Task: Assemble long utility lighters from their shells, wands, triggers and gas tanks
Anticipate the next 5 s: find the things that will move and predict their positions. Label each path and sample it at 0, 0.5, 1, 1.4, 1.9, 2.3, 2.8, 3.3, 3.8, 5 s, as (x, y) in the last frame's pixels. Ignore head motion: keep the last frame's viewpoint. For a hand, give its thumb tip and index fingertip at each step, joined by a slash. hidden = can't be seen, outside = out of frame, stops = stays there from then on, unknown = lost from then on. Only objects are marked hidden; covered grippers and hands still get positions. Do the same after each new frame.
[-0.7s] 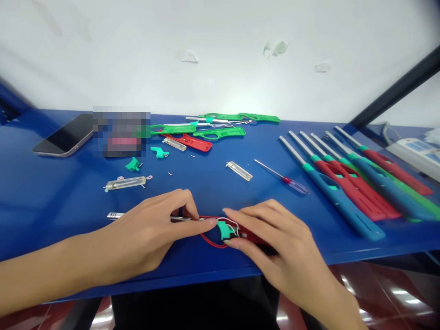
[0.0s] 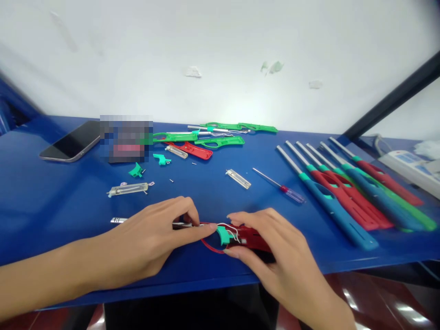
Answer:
red lighter shell with metal wand and green trigger: (213, 231) (210, 232) (204, 230) stops
clear gas tank: (239, 179) (239, 179) (239, 179) (239, 179) (239, 179) (240, 182) (258, 190) (260, 188) (259, 188) hidden
left hand: (171, 225)/(221, 230) (175, 230)/(219, 226) (162, 164)/(180, 163) (163, 171)/(171, 173) (153, 176)/(144, 181) (155, 184)/(137, 188) (159, 181)/(152, 190) (164, 178)/(153, 185) (165, 177)/(160, 184) (184, 188)/(192, 191)
right hand: (229, 247)/(229, 221) (251, 233)/(237, 217) (263, 225)/(246, 214) (279, 209)/(258, 213) (254, 183)/(249, 175) (243, 182)/(246, 183) (265, 193)/(266, 194) (267, 194)/(264, 186) (268, 196)/(263, 188) unknown

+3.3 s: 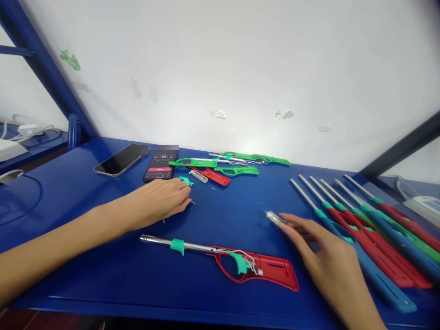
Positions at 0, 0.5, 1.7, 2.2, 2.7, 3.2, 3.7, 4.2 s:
clear gas tank: (277, 221) (276, 221) hidden (234, 245) (233, 241) (235, 237) (235, 236) (233, 241)
left hand: (188, 199)/(177, 205) (192, 199)/(186, 205) (215, 213)/(221, 216) (220, 232)/(219, 226) (219, 226)/(221, 225) (218, 226)/(222, 228) (218, 229)/(221, 222) (208, 231)/(205, 238)

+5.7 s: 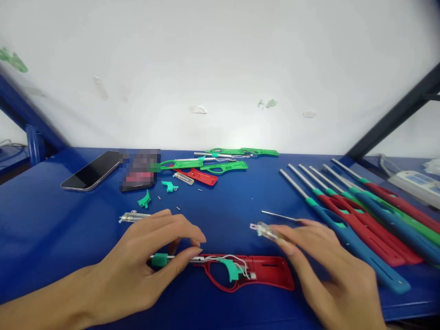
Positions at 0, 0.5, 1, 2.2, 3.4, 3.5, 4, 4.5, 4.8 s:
red lighter shell with metal wand and green trigger: (217, 263) (227, 269) (224, 269) (233, 260) stops
clear gas tank: (269, 233) (285, 274) (285, 281) (286, 279) (270, 251) (272, 253) stops
left hand: (189, 242)/(201, 245) (231, 252)/(240, 269) (248, 251)/(245, 271) (256, 244)/(251, 256) (245, 247)/(258, 238) (245, 246)/(258, 237) (245, 247)/(262, 236) stops
right hand: (285, 243)/(273, 236) (307, 283)/(287, 268) (304, 295)/(287, 279) (300, 287)/(289, 275) (283, 259)/(273, 250) (283, 260)/(274, 252) (285, 264)/(276, 253) (288, 266)/(276, 251) (288, 267)/(276, 251)

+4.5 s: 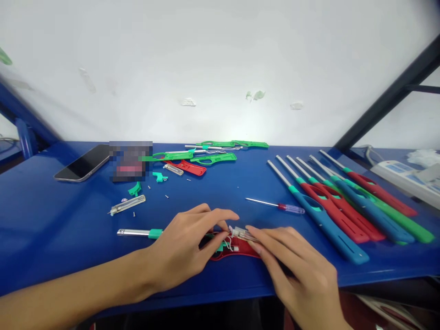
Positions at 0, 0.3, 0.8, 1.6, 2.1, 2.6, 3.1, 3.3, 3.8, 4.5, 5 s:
left hand: (224, 229)/(238, 217) (224, 230)/(239, 217) (227, 229)/(241, 217) (225, 230)/(240, 217) (225, 231)/(241, 218) (226, 234)/(237, 235) (223, 232)/(225, 239) (223, 233)/(227, 238) (225, 234)/(226, 240) (225, 234)/(229, 238) (225, 235)/(230, 238)
right hand: (261, 244)/(249, 231) (261, 245)/(249, 230) (266, 244)/(248, 229) (260, 218)/(282, 254) (252, 219)/(275, 254) (259, 212)/(273, 249) (257, 217)/(278, 256) (255, 220)/(275, 259) (254, 219)/(271, 257) (259, 219)/(275, 259) (255, 219)/(275, 256)

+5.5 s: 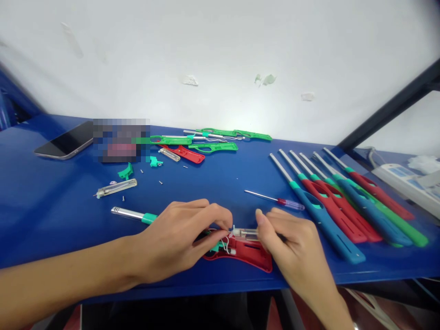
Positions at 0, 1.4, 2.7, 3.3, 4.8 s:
left hand: (221, 228)/(229, 228) (223, 229)/(231, 230) (220, 228)/(225, 236) (219, 228)/(225, 237) (222, 228)/(229, 235)
right hand: (255, 213)/(283, 250) (262, 214)/(279, 253) (259, 216)/(277, 254) (257, 216)/(273, 252) (260, 214)/(281, 252)

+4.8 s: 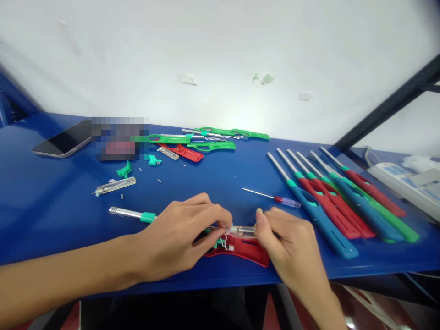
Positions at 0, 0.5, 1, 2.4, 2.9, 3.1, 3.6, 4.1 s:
left hand: (220, 225)/(227, 231) (220, 223)/(226, 232) (219, 224)/(225, 233) (225, 245)/(235, 236) stops

